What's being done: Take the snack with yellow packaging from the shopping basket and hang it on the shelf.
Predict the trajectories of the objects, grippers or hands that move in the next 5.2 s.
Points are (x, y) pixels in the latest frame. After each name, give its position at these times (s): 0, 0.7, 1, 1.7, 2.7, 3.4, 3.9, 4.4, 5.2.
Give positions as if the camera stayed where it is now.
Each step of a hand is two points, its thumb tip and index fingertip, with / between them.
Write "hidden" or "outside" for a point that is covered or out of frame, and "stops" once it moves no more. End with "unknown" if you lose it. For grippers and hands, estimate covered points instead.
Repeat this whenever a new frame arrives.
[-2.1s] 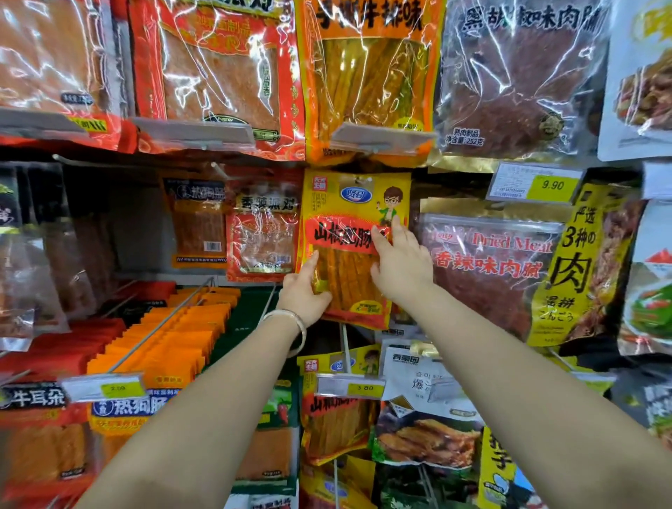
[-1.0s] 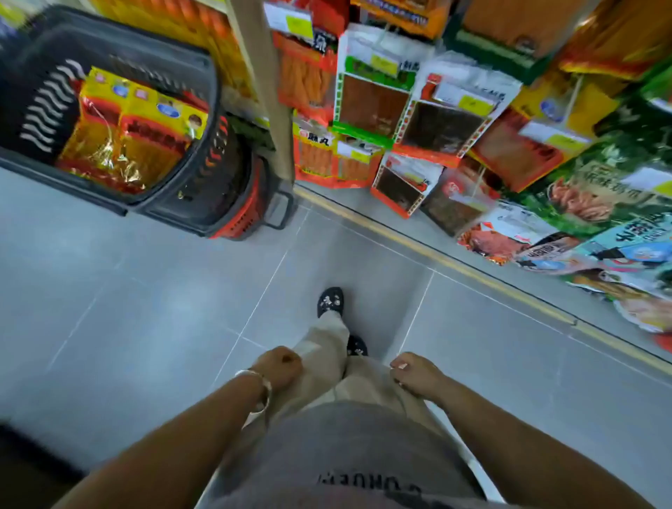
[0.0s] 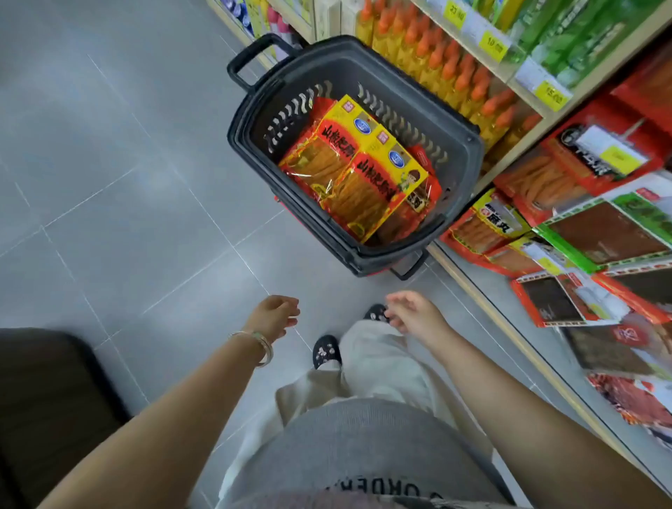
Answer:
yellow snack packet with cartoon boy: (373, 189) (376, 190) (374, 190) (304, 125) (273, 126) (409, 151) (487, 331) (667, 399) outside
yellow snack packet with cartoon boy: (330, 150) (330, 150) (330, 150) (365, 157) (355, 169) (489, 284) (478, 497) outside hidden
left hand: (293, 303)/(298, 304) (319, 177)/(324, 176) (317, 165)/(323, 164) (297, 99)/(289, 113) (267, 105)/(262, 115) (408, 144)/(396, 145) (468, 342)/(470, 325) outside/(652, 373) unknown
right hand: (389, 302)/(385, 300) (384, 192)/(396, 210) (396, 184)/(400, 199) (375, 145)/(368, 159) (352, 160)/(358, 169) (521, 290)/(518, 282) (476, 497)/outside outside unknown

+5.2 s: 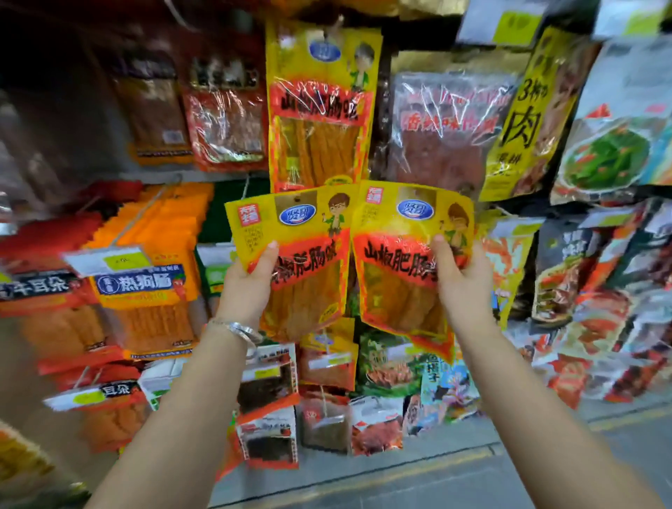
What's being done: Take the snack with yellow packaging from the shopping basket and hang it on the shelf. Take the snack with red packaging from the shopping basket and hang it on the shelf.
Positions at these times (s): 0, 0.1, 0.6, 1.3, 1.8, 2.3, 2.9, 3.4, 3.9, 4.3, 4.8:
yellow snack packet with cartoon boy: (297, 262) (286, 241) (251, 181) (261, 167) (288, 160) (338, 129) (334, 126) (332, 109) hidden hidden hidden
yellow snack packet with cartoon boy: (410, 268) (406, 239) (361, 126) (348, 126) (360, 106) hidden hidden hidden hidden hidden hidden
left hand: (277, 237)/(278, 242) (257, 207)/(260, 215) (206, 128)/(222, 141) (219, 106)/(229, 119) (250, 93)/(261, 108) (294, 53)/(262, 2) (322, 33)/outside (290, 168)/(299, 148) outside outside outside
right hand: (435, 236)/(438, 255) (433, 198)/(442, 217) (390, 53)/(385, 55) (369, 56)/(364, 60) (370, 74)/(370, 75) (375, 37)/(375, 44) (361, 51)/(372, 50) (338, 160)/(346, 138) (316, 507)/(312, 497) outside outside

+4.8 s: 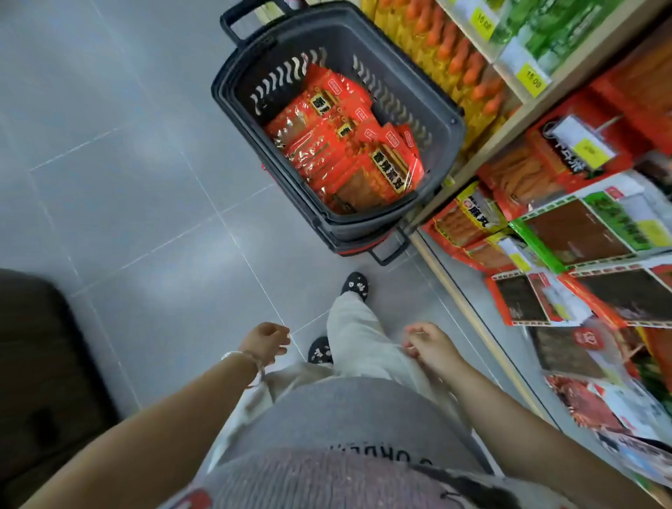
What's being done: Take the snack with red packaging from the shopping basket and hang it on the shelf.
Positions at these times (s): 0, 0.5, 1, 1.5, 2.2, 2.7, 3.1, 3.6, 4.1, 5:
red snack packet with gold label: (375, 176) (375, 176) (378, 178) (351, 165) (341, 129) (308, 105) (305, 102) (306, 42) (435, 133) outside
red snack packet with gold label: hidden hidden hidden hidden (389, 143) (349, 164) (347, 164) (365, 116) (438, 287) outside
left hand: (283, 332)/(288, 333) (285, 183)/(292, 178) (298, 119)/(304, 116) (306, 122)/(310, 119) (326, 121)/(319, 127) (300, 103)/(298, 103) (299, 100)/(297, 104) (305, 47)/(310, 42) (429, 121)/(416, 133) outside
right hand: (409, 334)/(404, 331) (364, 167)/(360, 167) (372, 177)/(373, 189) (340, 158)/(381, 173) (355, 124)/(355, 143) (347, 165)/(373, 173) (349, 159)/(381, 173) (381, 121)/(383, 139) (449, 296)/(429, 299) outside

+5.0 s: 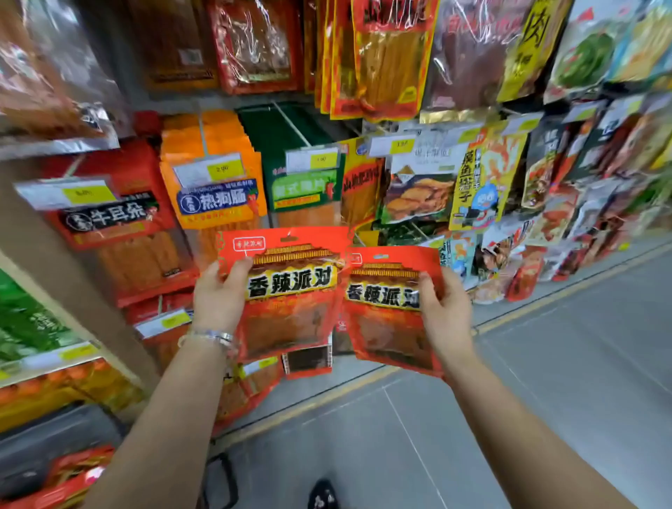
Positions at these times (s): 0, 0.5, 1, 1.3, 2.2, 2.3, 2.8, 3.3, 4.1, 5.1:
red snack packet with gold label: (287, 294) (247, 146) (236, 69) (232, 63) (241, 50) (259, 49) (304, 0) (280, 18) (291, 26) hidden
red snack packet with gold label: (393, 310) (354, 120) (304, 11) (304, 12) outside outside hidden hidden hidden hidden
left hand: (246, 255)/(252, 262) (193, 60)/(199, 84) outside outside outside outside outside outside outside (260, 462)/(260, 455)
right hand: (422, 273)/(416, 277) (392, 40)/(387, 54) outside outside outside outside outside outside (264, 22)/outside (346, 390)/(341, 386)

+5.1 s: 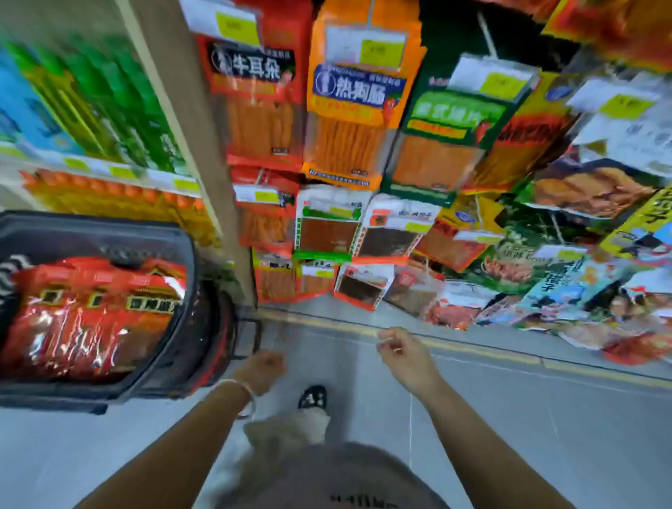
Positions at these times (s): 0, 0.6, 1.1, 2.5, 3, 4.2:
red snack packet with gold label: (145, 320) (145, 320) (145, 320) (72, 310) (23, 318) outside
red snack packet with gold label: hidden hidden hidden (120, 285) (163, 332) (130, 274)
left hand: (280, 361)/(282, 355) outside outside/(15, 449) (18, 315)/(26, 321) (5, 321)/(8, 323) outside
right hand: (382, 349)/(378, 343) (308, 478)/(310, 485) (119, 376)/(111, 374) (83, 294)/(99, 294) (157, 324)/(188, 329) (128, 280)/(109, 294)

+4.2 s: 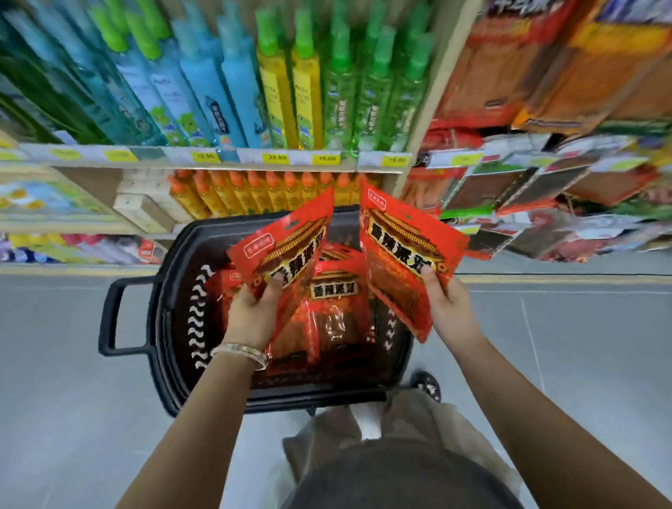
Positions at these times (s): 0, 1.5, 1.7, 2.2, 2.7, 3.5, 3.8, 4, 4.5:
red snack packet with gold label: (286, 275) outside outside outside outside outside outside outside outside
red snack packet with gold label: (407, 260) outside outside outside outside hidden hidden hidden hidden
left hand: (278, 272)/(282, 286) outside outside outside outside unknown

